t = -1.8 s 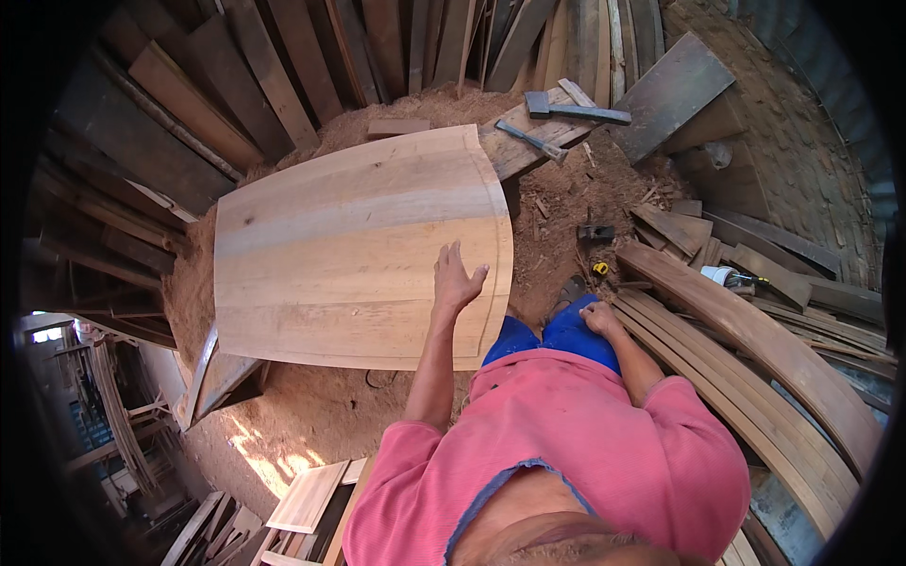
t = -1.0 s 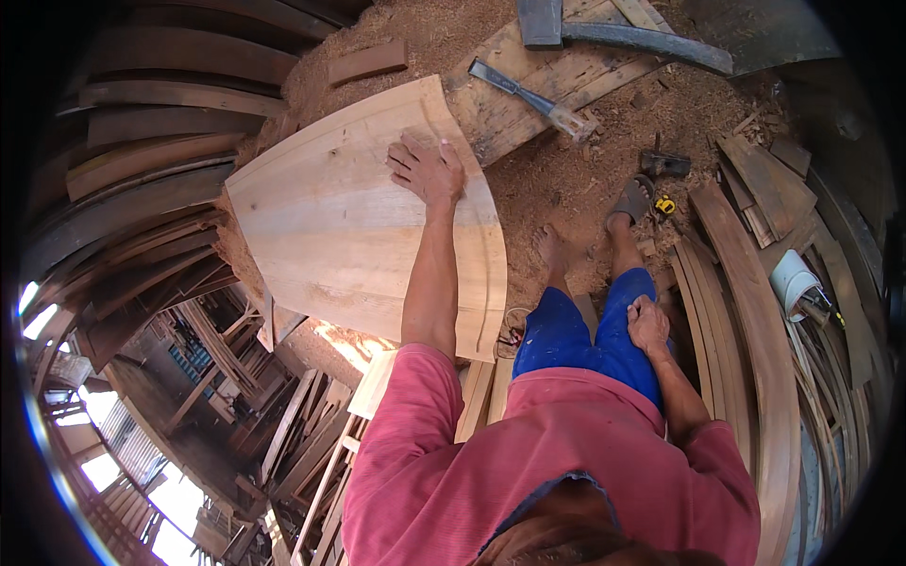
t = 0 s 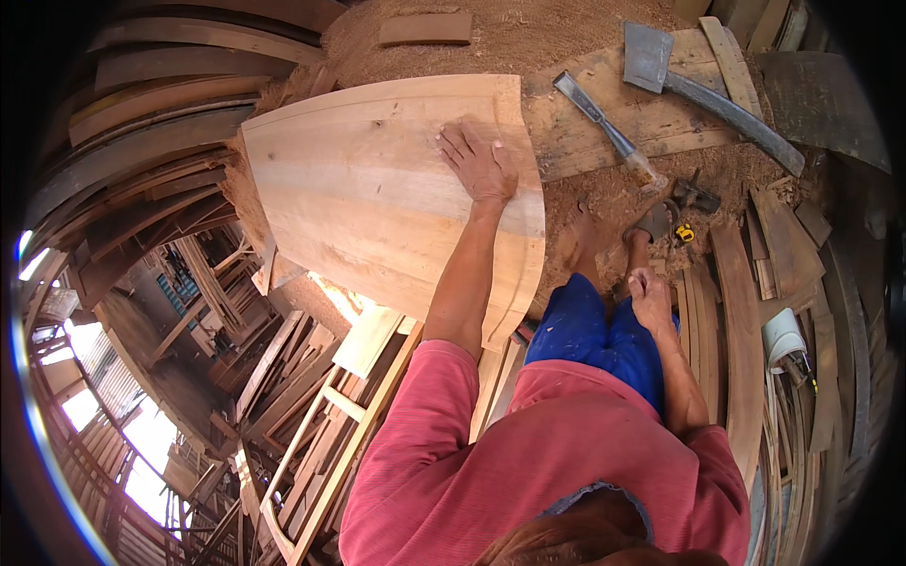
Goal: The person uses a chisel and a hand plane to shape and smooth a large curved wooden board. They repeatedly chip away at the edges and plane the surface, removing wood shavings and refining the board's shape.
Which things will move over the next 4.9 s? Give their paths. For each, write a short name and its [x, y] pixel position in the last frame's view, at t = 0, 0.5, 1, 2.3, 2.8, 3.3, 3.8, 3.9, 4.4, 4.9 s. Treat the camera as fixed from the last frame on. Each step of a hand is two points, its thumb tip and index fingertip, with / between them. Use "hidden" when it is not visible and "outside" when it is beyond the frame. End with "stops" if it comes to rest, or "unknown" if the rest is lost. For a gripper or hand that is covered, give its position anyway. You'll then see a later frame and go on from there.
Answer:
metal chisel with wooden handle: [612, 132] [612, 132] [587, 122] [558, 141] [557, 144] [548, 129] [552, 124] [555, 140] [550, 138] [569, 222]
right hand: [634, 278]/[635, 275] [624, 162]/[637, 134] [589, 132]/[594, 115] [558, 149]/[571, 142] [559, 153]/[571, 146] [552, 139]/[565, 133] [553, 131]/[564, 123] [555, 139]/[568, 130] [550, 135]/[564, 128] [570, 224]/[580, 215]

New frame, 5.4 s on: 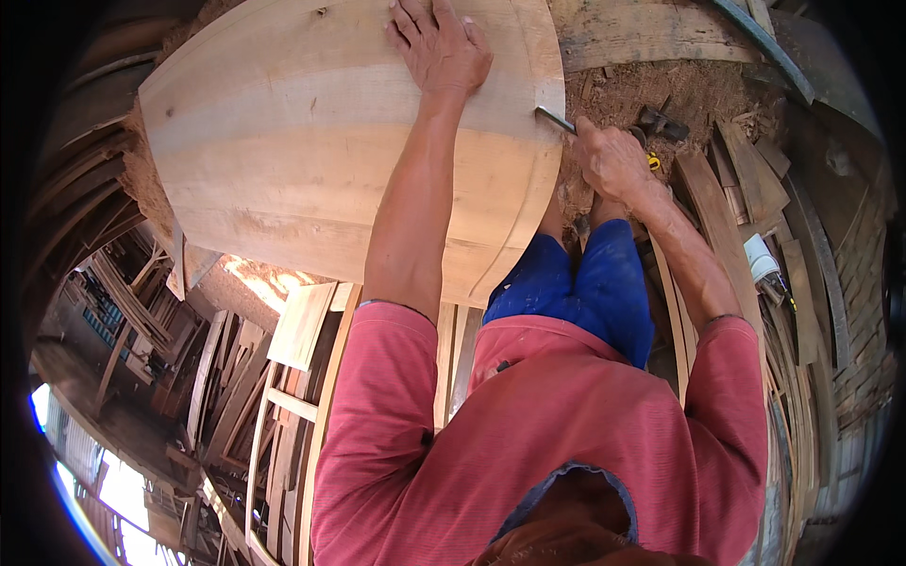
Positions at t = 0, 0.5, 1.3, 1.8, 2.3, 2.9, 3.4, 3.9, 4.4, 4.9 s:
metal chisel with wooden handle: [580, 133] [567, 193] [656, 108] outside [636, 19] [655, 19] stops
left hand: [468, 26]/outside [464, 20]/outside [476, 24]/outside [465, 28]/outside [447, 37]/[407, 4] [450, 39]/[411, 6] [471, 25]/outside stops
right hand: [573, 147]/[584, 144] [560, 204]/[571, 204] [653, 130]/[661, 90] [620, 8]/outside [650, 47]/[653, 21] [672, 49]/[677, 21] [547, 138]/[535, 92] [539, 230]/[531, 194] [548, 171]/[552, 128] [532, 240]/[521, 201]

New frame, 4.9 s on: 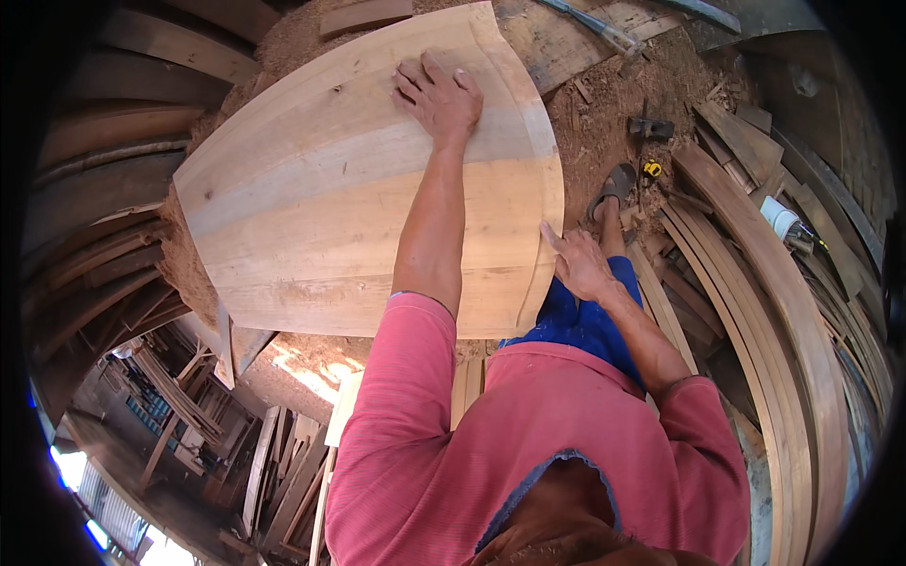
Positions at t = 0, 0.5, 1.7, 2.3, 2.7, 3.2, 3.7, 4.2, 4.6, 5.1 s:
metal chisel with wooden handle: [592, 23] [592, 23] [592, 23] [592, 23] [592, 23] [592, 23] [566, 7] [556, 95] [582, 154] [578, 145]
left hand: [460, 74]/[421, 55] [459, 74]/[420, 54] [463, 72]/[423, 50] [447, 115]/[420, 88] [448, 117]/[420, 89] [447, 121]/[419, 93] stops
right hand: [562, 258]/[543, 223] [561, 256]/[542, 225] [570, 230]/[566, 205] [565, 241]/[548, 212] [567, 172]/[556, 147] [561, 152]/[550, 122] [567, 21]/[560, 1] [551, 98]/[561, 96] [570, 150]/[579, 144] [566, 142]/[573, 136]

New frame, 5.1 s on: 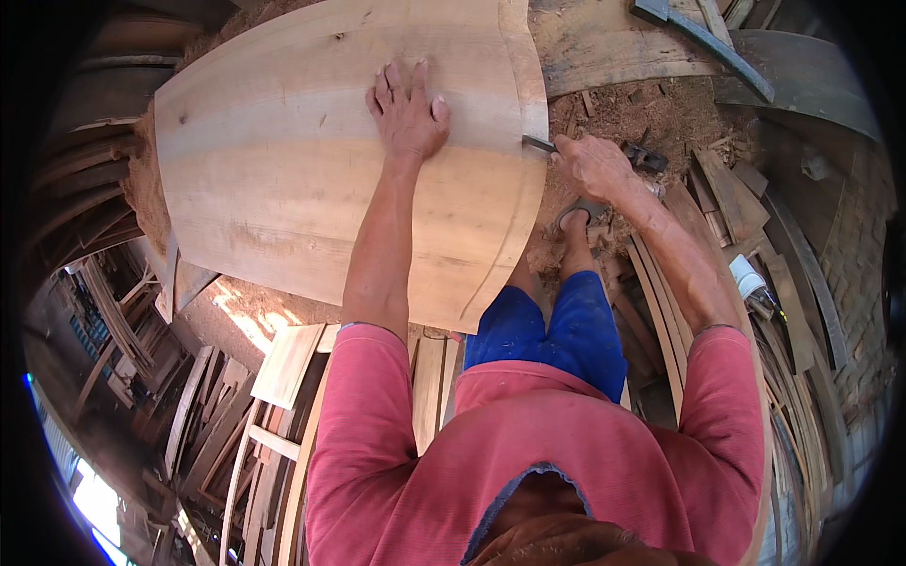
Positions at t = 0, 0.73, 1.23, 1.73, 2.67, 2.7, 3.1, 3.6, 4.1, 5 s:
metal chisel with wooden handle: [571, 156] [562, 141] [561, 122] [561, 175] [545, 239] [546, 239] [535, 263] [586, 292] [589, 293] [504, 329]
right hand: [559, 150]/[567, 145] [558, 144]/[569, 143] [561, 127]/[570, 125] [557, 171]/[567, 166] [544, 231]/[551, 227] [544, 232]/[551, 228] [526, 260]/[533, 257] [580, 256]/[578, 253] [589, 255]/[585, 254] [503, 316]/[512, 313]

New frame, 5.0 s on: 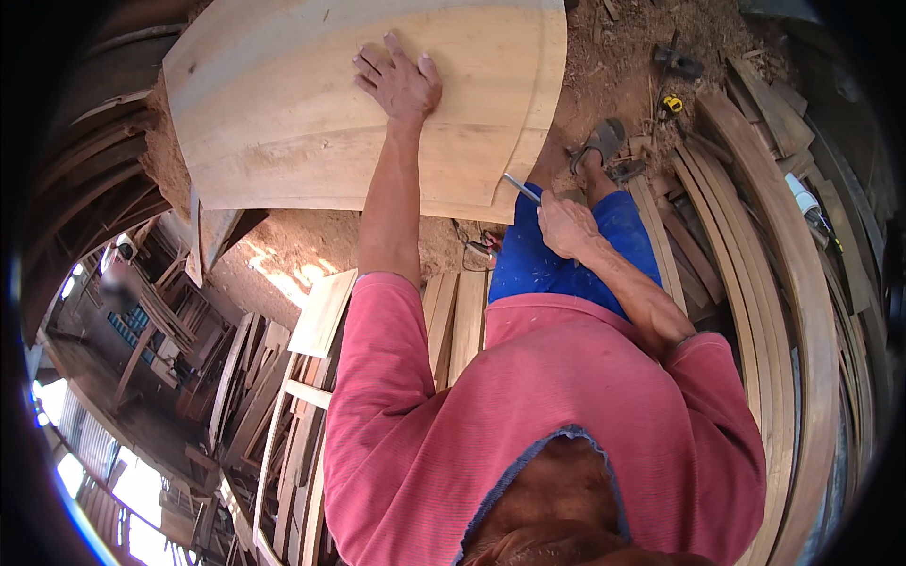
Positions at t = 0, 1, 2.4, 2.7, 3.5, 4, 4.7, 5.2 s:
metal chisel with wooden handle: [546, 207] [522, 249] [526, 195] [548, 138] [620, 112] [624, 71] stops
dark wooden hand plane with crossbar: [677, 62] [677, 62] [677, 62] [677, 62] [677, 62] [677, 62] [649, 87] [597, 58]
left hand: [428, 56]/[386, 36] [419, 46]/[379, 26] [514, 60]/[501, 18] outside [454, 33]/outside [454, 41]/outside [462, 37]/outside [470, 27]/outside
right hand: [545, 204]/[555, 203] [515, 234]/[514, 241] [493, 192]/[509, 191] [517, 129]/[533, 132] [613, 121]/[619, 116] [637, 80]/[656, 75] [649, 85]/[640, 99] [573, 103]/[632, 61]

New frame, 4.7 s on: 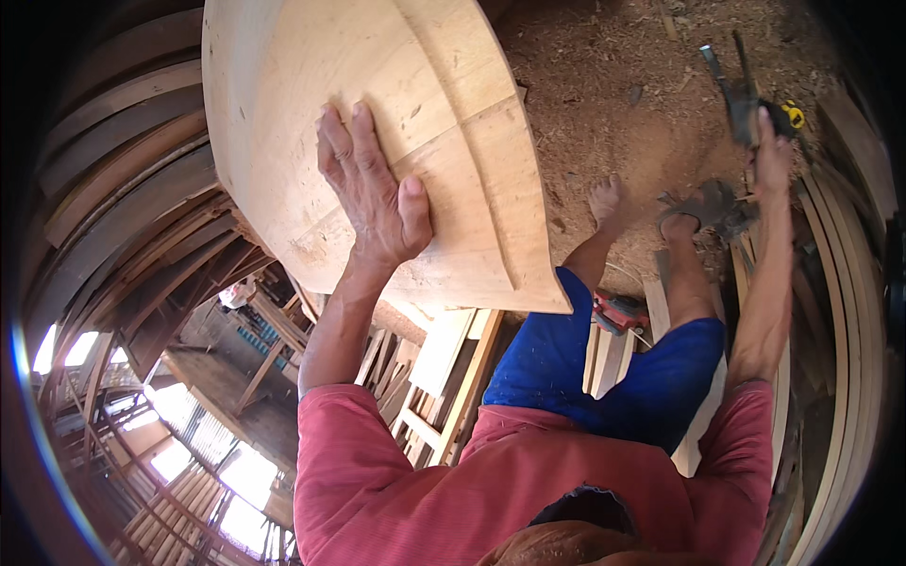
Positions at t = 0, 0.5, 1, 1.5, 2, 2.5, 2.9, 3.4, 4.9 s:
dark wooden hand plane with crossbar: [762, 120] [444, 470] [451, 318] [453, 295] [437, 217] [423, 287] outside [431, 57] [771, 170]
left hand: [413, 175]/[355, 105] [436, 133]/[388, 78] [423, 126]/[381, 79] [406, 121]/[361, 76] [402, 122]/[358, 80] [397, 106]/[354, 65] [399, 101]/[356, 60] [398, 100]/[351, 61] [373, 125]/[328, 86]
right hand: [759, 109]/[751, 131] [534, 388]/[713, 220] [527, 269]/[601, 206] [525, 246]/[607, 164] [510, 185]/[572, 61] [514, 238]/[579, 147] [487, 42]/outside [509, 80]/outside [756, 137]/[753, 137]

